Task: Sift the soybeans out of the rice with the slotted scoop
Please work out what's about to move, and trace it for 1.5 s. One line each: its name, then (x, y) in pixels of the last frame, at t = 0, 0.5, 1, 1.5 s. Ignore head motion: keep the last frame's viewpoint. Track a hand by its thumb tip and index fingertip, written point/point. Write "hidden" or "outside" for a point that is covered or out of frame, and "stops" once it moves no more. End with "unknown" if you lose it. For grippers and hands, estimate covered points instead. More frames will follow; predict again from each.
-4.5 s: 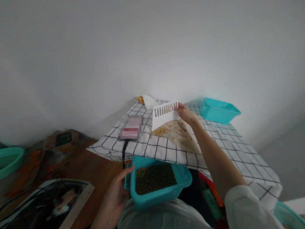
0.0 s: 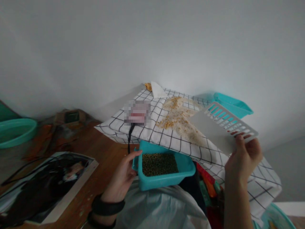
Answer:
white slotted scoop: (223, 127) (188, 118) (193, 120) (194, 130)
right hand: (239, 134)/(238, 137) (204, 121)/(201, 124) (211, 124)/(210, 125) (212, 135)/(209, 136)

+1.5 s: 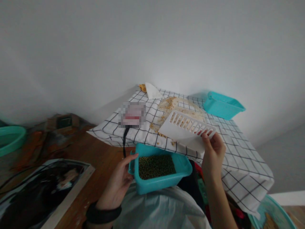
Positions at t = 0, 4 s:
white slotted scoop: (187, 130) (193, 139)
right hand: (204, 134)/(202, 135) (212, 145)/(210, 147)

